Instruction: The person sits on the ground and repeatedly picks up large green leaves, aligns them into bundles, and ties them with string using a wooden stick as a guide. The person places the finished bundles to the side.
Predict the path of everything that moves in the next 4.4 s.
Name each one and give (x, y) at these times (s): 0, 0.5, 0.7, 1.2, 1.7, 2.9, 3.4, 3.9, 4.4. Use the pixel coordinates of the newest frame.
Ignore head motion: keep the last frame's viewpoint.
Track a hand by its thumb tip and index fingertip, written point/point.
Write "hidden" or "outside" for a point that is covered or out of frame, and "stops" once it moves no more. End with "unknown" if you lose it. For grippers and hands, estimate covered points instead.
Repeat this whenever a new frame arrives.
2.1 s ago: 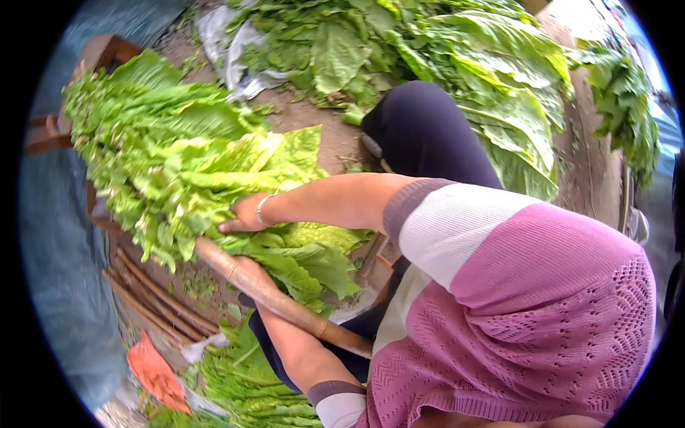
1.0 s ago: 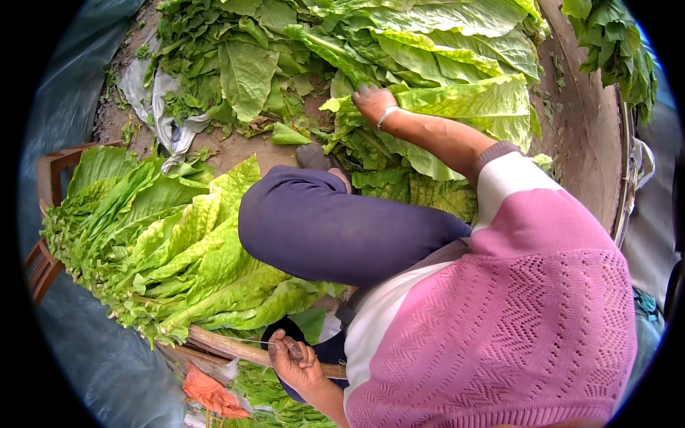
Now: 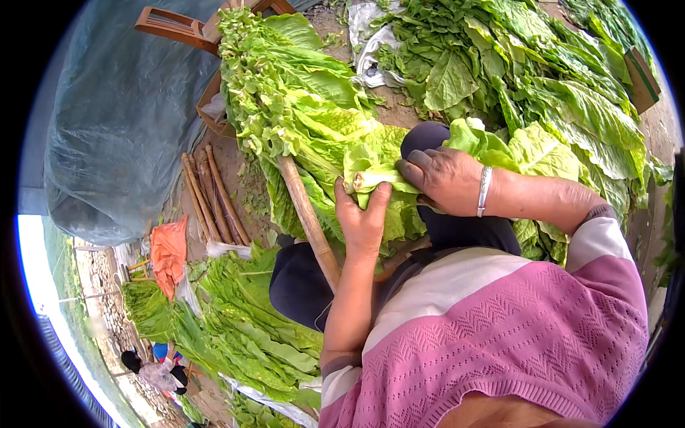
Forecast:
thin string: (324, 310) (282, 230) (306, 231) (277, 217) (320, 175) (353, 179) (350, 177) (349, 177) (359, 185)
bundle of green leaves: (476, 155) (413, 169) (405, 101) (370, 181) (409, 179) stops
bundle of green leaves: hidden hidden hidden hidden (574, 174) (583, 178) (577, 184) (588, 168) (578, 160)
left hand: (385, 184)/(366, 166) (287, 253)/(294, 245) (308, 256)/(315, 261) (291, 141)/(295, 152) (323, 172)/(332, 170) (363, 189)/(371, 192) (369, 187)/(376, 191) (371, 184)/(379, 188) (375, 194)/(382, 197)
right hand: (426, 201)/(411, 168) (409, 175)/(396, 160) (349, 193)/(342, 182) (311, 182)/(310, 173) (358, 145)/(349, 136) (550, 195)/(549, 188) (523, 148)/(528, 145) (573, 114)/(572, 118) (538, 131)/(542, 133)

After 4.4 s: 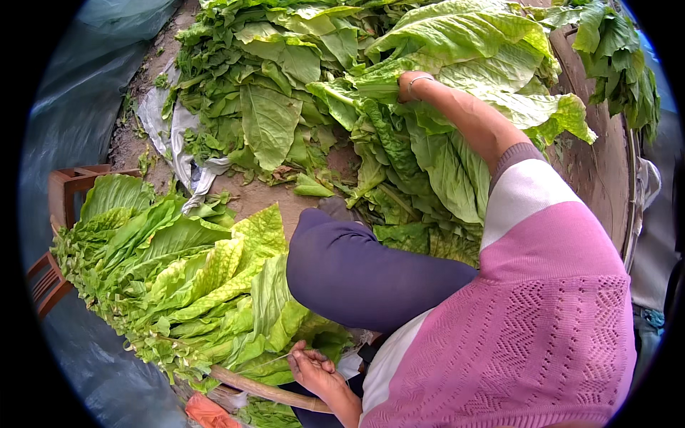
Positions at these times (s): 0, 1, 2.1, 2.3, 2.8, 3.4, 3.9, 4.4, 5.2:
thin string: (276, 358) (274, 390) hidden hidden (313, 367) (274, 356) (277, 380) (281, 400) (215, 348)
bundle of green leaves: (471, 102) (243, 315) (271, 321) (271, 321) (271, 321) (271, 321) (271, 321) (271, 321) hidden
bundle of green leaves: (460, 34) hidden (461, 32) (462, 33) (461, 41) (459, 41) (263, 306) (321, 281) (303, 334)
left hand: (294, 353)/(302, 345) (224, 371)/(232, 371) (288, 389)/(298, 388) (278, 350)/(287, 357) (278, 340)/(285, 342) (282, 345)/(290, 340) (258, 389)/(250, 384) (302, 417)/(307, 412) (226, 331)/(231, 324)
right hand: (402, 99)/(408, 94) (225, 347)/(216, 322) (377, 73)/(371, 60) (382, 44)/(375, 31) (376, 54)/(369, 49) (382, 51)/(378, 38) (291, 354)/(258, 346) (319, 328)/(308, 320) (264, 344)/(260, 337)

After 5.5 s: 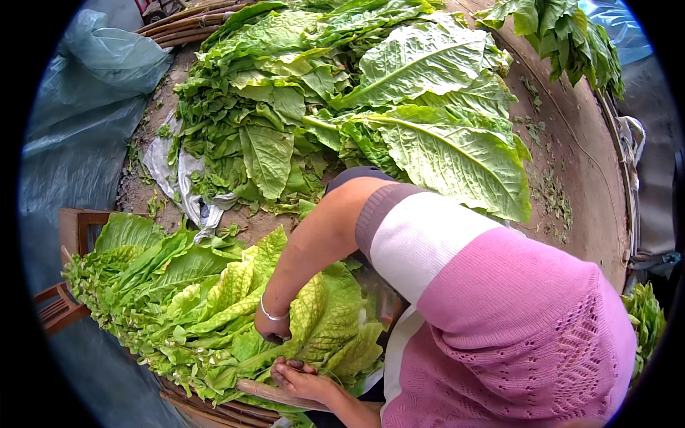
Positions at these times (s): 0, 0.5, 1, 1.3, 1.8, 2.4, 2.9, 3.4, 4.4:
thin string: (268, 369) (272, 361) (277, 353) (279, 349) (291, 355) (241, 370) (327, 409) hidden hidden
bundle of green leaves: (417, 64) (416, 60) (428, 54) (439, 101) (432, 122) (191, 318) (272, 313) (280, 325) (280, 325)
bundle of green leaves: hidden hidden hidden hidden hidden hidden hidden (447, 92) (428, 78)
left hand: (276, 365)/(284, 358) (303, 342)/(310, 343) (293, 333)/(300, 331) (295, 339)/(302, 337) (309, 345)/(314, 341) (230, 379)/(237, 378) (257, 383)/(261, 382) (275, 410)/(287, 407) (294, 337)/(303, 337)
right hand: (285, 336)/(280, 335) (372, 94)/(367, 89) (379, 75)/(377, 73) (395, 137)/(395, 134) (385, 115)/(385, 108) (259, 344)/(250, 349) (264, 345)/(265, 328) (252, 244)/(259, 238) (379, 102)/(377, 95)

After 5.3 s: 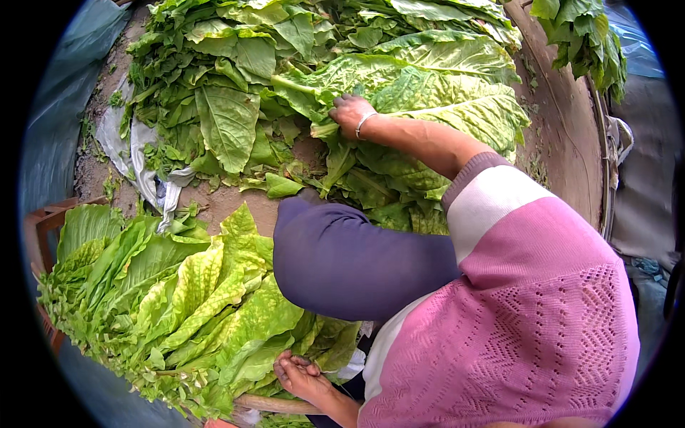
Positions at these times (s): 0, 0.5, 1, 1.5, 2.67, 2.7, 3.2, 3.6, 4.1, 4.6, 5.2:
thin string: (268, 382) (318, 379) (371, 421) (322, 410) (312, 420) (311, 417) outside (293, 417) (278, 393) (323, 408) (365, 363)
bundle of green leaves: (428, 107) (428, 130) (491, 343) (514, 392) (232, 329) (239, 320) (280, 332) (278, 352) (322, 366) stops
left hand: (279, 360)/(285, 356) (283, 363)/(290, 359) (330, 416)/(293, 355) (337, 402)/(312, 374) outside outside/(337, 427) (243, 413)/(252, 416) (285, 398)/(293, 386) (305, 377)/(320, 369) (385, 391)/(380, 386) (467, 409)/(470, 409)
right hand: (344, 128)/(337, 117) (354, 135)/(354, 130) (400, 341)/(368, 336) (365, 365)/(315, 364) (301, 366)/(285, 355) (301, 369)/(285, 359) (290, 373)/(284, 368) (260, 384)/(254, 374) (284, 344)/(285, 325) (275, 415)/(302, 421) outside

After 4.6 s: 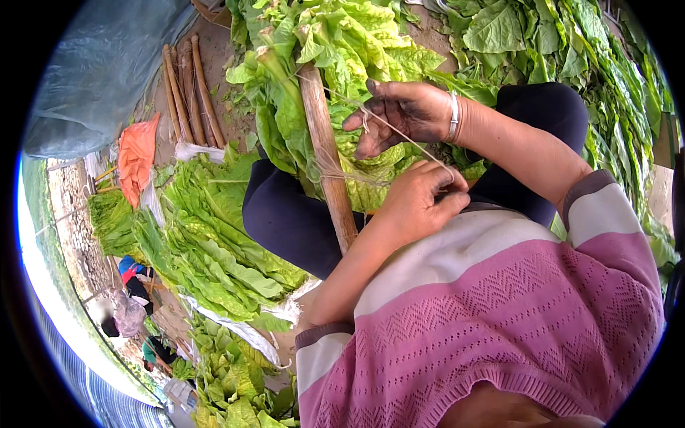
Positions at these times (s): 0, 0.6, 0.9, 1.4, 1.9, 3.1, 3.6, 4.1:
thin string: (407, 139) (414, 193) (363, 255) (328, 203) (332, 215) (387, 191) (386, 182) (377, 199)
long wooden stick: (327, 160) (327, 160) (327, 160) (312, 176) (297, 180) (314, 159) stops
bundle of green leaves: hidden hidden hidden (593, 151) (535, 138) (549, 161) (550, 161) (547, 179)
left hand: (462, 198)/(457, 193) (302, 365)/(304, 368) (248, 240)/(246, 226) (312, 163)/(286, 170) (309, 172)/(277, 178) (360, 149)/(368, 157) (367, 143)/(373, 152) (356, 153)/(361, 162)
right hand: (371, 84)/(351, 127) (448, 64)/(412, 67) (445, 137)/(423, 143) (556, 66)/(549, 59) (528, 113)/(525, 109) (545, 109)/(546, 110) (545, 107)/(549, 102) (531, 137)/(529, 133)

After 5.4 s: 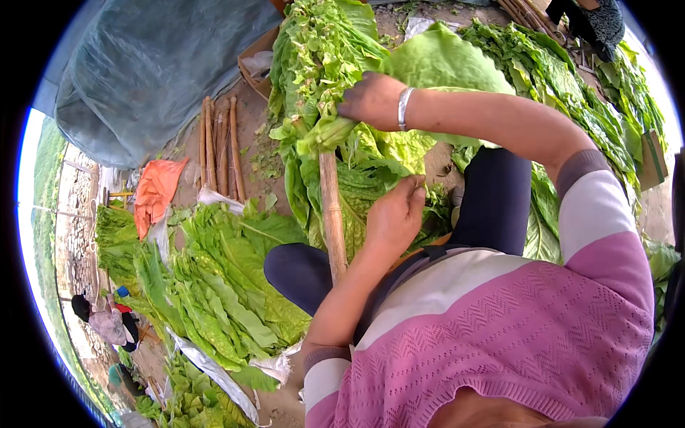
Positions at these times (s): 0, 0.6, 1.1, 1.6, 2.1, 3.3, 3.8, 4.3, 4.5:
thin string: (375, 168) (308, 260) (331, 279) (379, 251) (389, 242) (396, 259) (327, 225) (316, 238) (340, 206)
bundle of green leaves: (417, 86) (379, 160) (370, 172) (374, 149) stops
bundle of green leaves: (559, 177) (559, 177) (559, 177) (565, 200) (561, 194) (440, 130) (394, 198) (372, 197) (360, 203)
left hand: (422, 192)/(417, 178) (282, 183)/(280, 185) (294, 182)/(295, 183) (354, 222)/(357, 230) (382, 202)/(386, 203) (394, 177)/(376, 165) (327, 254)/(330, 260) (349, 160)/(350, 172) (392, 155)/(390, 160)
right hand: (360, 117)/(351, 112) (341, 157)/(357, 143) (329, 159)/(343, 161) (521, 162)/(524, 163) (529, 172)/(530, 171) (431, 174)/(405, 150) (361, 202)/(355, 188) (329, 186)/(327, 180) (325, 175)/(327, 167)

